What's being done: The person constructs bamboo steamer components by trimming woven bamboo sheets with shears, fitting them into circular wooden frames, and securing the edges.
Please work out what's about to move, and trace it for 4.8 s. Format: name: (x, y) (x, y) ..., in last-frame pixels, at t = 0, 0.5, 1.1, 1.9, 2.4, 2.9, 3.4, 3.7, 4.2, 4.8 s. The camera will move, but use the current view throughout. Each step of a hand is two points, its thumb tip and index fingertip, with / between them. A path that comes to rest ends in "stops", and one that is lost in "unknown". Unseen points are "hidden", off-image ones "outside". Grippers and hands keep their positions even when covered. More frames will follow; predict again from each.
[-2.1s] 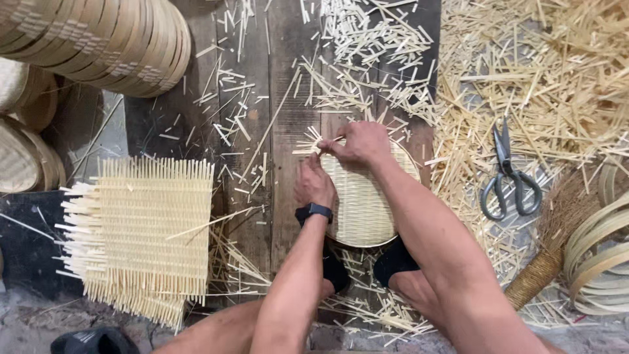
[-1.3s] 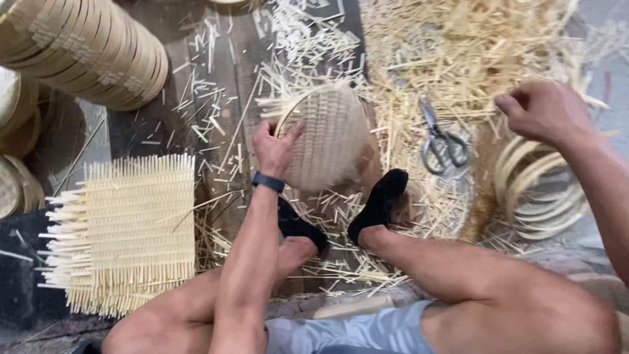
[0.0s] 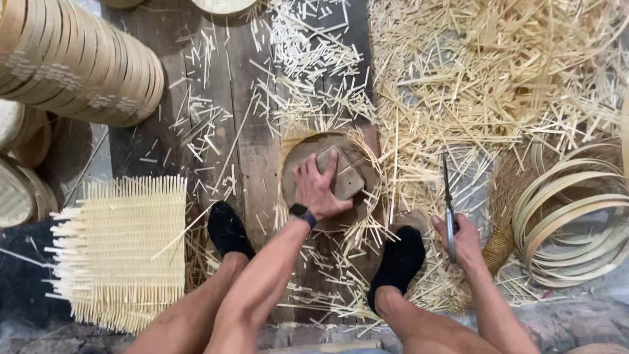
round woven bamboo tray on wooden mold: (330, 180) (327, 181) (331, 189) (339, 198) (335, 193) (331, 193) (332, 200) (327, 198) (327, 203) (318, 203)
large metal shears: (449, 208) (400, 199) (395, 188) (389, 172) (389, 169) (392, 170) (378, 170) (384, 175) (373, 172) (375, 172)
left hand: (351, 206)/(334, 147) (348, 203)/(330, 150) (356, 209)/(334, 159) (344, 228)/(354, 172) (361, 207)/(334, 157) (346, 224)/(346, 170) (326, 236)/(357, 192) (354, 212)/(315, 165) (337, 232)/(337, 175) (337, 226)/(324, 175)
right hand: (436, 219)/(448, 227) (389, 193)/(393, 206) (404, 206)/(423, 201) (397, 184)/(416, 182) (398, 178)/(415, 173) (400, 179)/(420, 174) (392, 179)/(405, 173) (392, 185)/(405, 175) (393, 182)/(408, 179) (389, 178)/(401, 177)

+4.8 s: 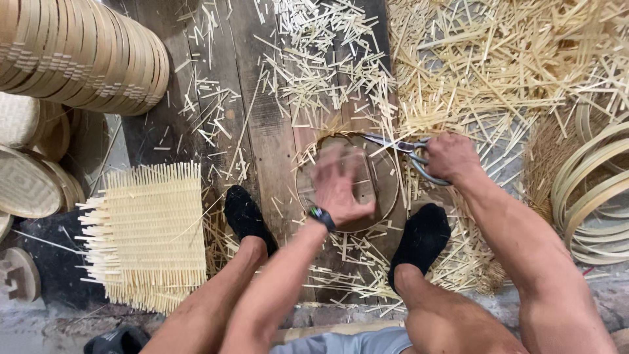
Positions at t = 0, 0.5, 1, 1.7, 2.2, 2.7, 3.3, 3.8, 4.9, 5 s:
round woven bamboo tray on wooden mold: (347, 183) (350, 184) (351, 185) (350, 182) (349, 182) (350, 192) (360, 190) (354, 189) (357, 167) (355, 165)
large metal shears: (408, 148) (412, 148) (405, 148) (404, 144) (489, 208) (513, 75) (457, 137) stops
left hand: (368, 207)/(353, 154) (372, 208)/(358, 152) (354, 223)/(376, 171) (376, 209)/(365, 159) (376, 207)/(364, 159) (355, 181)/(342, 149) (374, 143)/(365, 141) (315, 162)/(310, 161) (326, 197)/(327, 196) (324, 196)/(323, 191)
right hand: (424, 155)/(438, 153) (424, 156)/(441, 151) (416, 161)/(438, 151) (417, 158)/(434, 153) (474, 212)/(492, 217) (497, 98)/(518, 108) (399, 173)/(405, 174) (400, 190)/(406, 188) (419, 177)/(426, 182) (442, 169)/(465, 159)

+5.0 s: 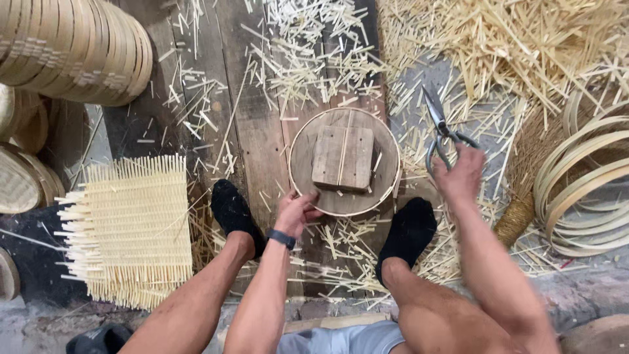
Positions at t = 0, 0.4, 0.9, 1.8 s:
round woven bamboo tray on wooden mold: (344, 161) (345, 162) (339, 163) (375, 133)
large metal shears: (443, 131) (441, 152) (413, 151) (461, 150)
left hand: (313, 192)/(313, 187) (312, 183)/(308, 180) (307, 183)/(303, 180) (358, 157)/(345, 134)
right hand: (430, 165)/(453, 156) (440, 182)/(446, 177) (433, 161)/(441, 160) (362, 177)/(423, 106)

